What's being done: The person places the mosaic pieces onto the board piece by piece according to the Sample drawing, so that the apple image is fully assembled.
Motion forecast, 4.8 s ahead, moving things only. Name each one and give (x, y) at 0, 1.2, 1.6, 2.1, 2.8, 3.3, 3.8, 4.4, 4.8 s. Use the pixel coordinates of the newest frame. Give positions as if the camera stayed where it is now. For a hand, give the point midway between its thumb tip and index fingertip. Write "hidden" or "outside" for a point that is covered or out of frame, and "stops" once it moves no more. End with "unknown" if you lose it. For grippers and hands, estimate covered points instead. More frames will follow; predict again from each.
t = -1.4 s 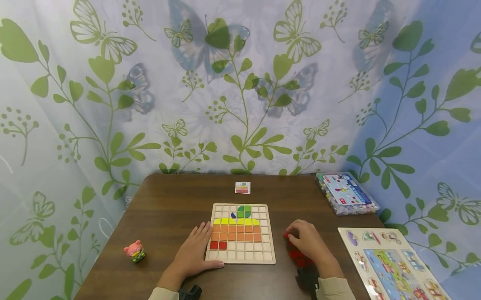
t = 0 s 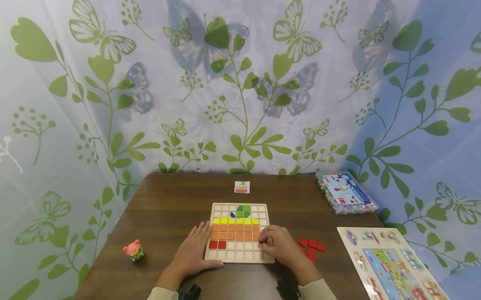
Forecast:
red square tile: (262, 242) (231, 245) stops
red square tile: (292, 255) (292, 255) (292, 254) (292, 254) (261, 246) (240, 244) stops
right hand: (264, 246) (240, 246) (274, 241) (295, 256) (265, 248) (245, 249) (255, 247) (304, 244) (295, 243)

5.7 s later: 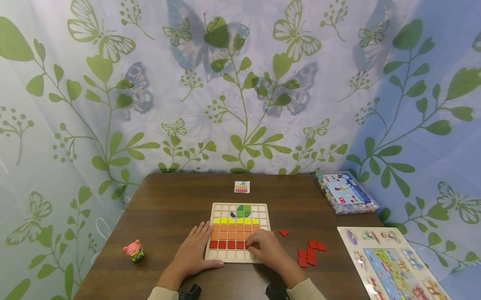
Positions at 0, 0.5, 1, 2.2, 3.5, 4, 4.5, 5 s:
red square tile: (302, 253) (302, 253) (301, 253) (271, 244) (258, 245) stops
red quarter-circle tile: (284, 232) (284, 232) (284, 232) hidden (285, 232) (282, 231) (263, 231) (217, 250)
right hand: (251, 248) (276, 244) (302, 255) (274, 247) (281, 232) (284, 233) (263, 234) (219, 255)

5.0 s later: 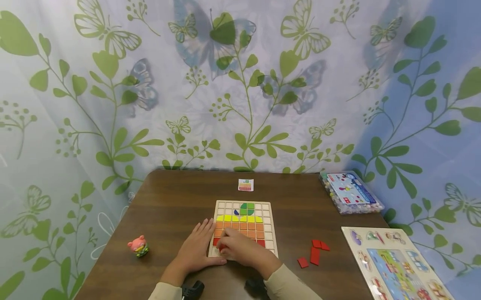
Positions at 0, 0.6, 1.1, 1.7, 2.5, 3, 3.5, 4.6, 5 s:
red square tile: (302, 262) (302, 262) (302, 262) (302, 262) (299, 261) (298, 260) (256, 256) (225, 251) (225, 251)
right hand: (222, 252) (215, 256) (214, 255) (228, 244) (299, 260) (301, 263) (259, 260) (234, 257) (277, 241)

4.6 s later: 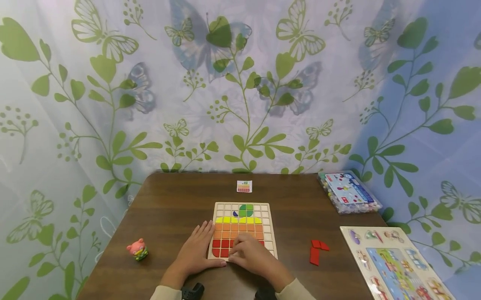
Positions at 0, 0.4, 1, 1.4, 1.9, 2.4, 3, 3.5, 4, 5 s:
red square tile: (316, 243) (316, 243) (313, 242) (291, 239) (239, 249) (233, 252) stops
red square tile: (314, 252) (314, 252) (314, 252) (314, 252) (314, 252) (314, 252) (314, 252) hidden hidden (242, 249)
right hand: (233, 258) (276, 242) (313, 243) (292, 241) (240, 253) (235, 256) (276, 239) (320, 246) (316, 245) (242, 253)

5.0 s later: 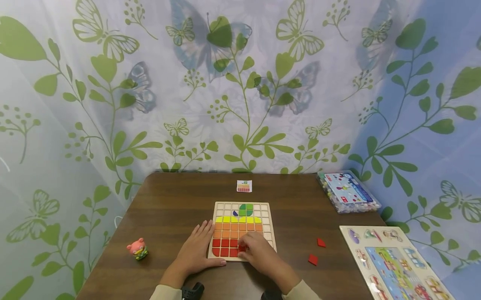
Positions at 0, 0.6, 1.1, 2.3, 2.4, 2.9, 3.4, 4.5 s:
red square tile: (313, 260) (313, 260) (313, 260) (260, 246) (253, 247) (251, 252) stops
red quarter-circle tile: (321, 242) (321, 242) (321, 242) (321, 242) (321, 242) (321, 242) hidden (295, 244)
right hand: (241, 252) (250, 250) (296, 245) (261, 250) (256, 251) (257, 254) (308, 244) (297, 248)

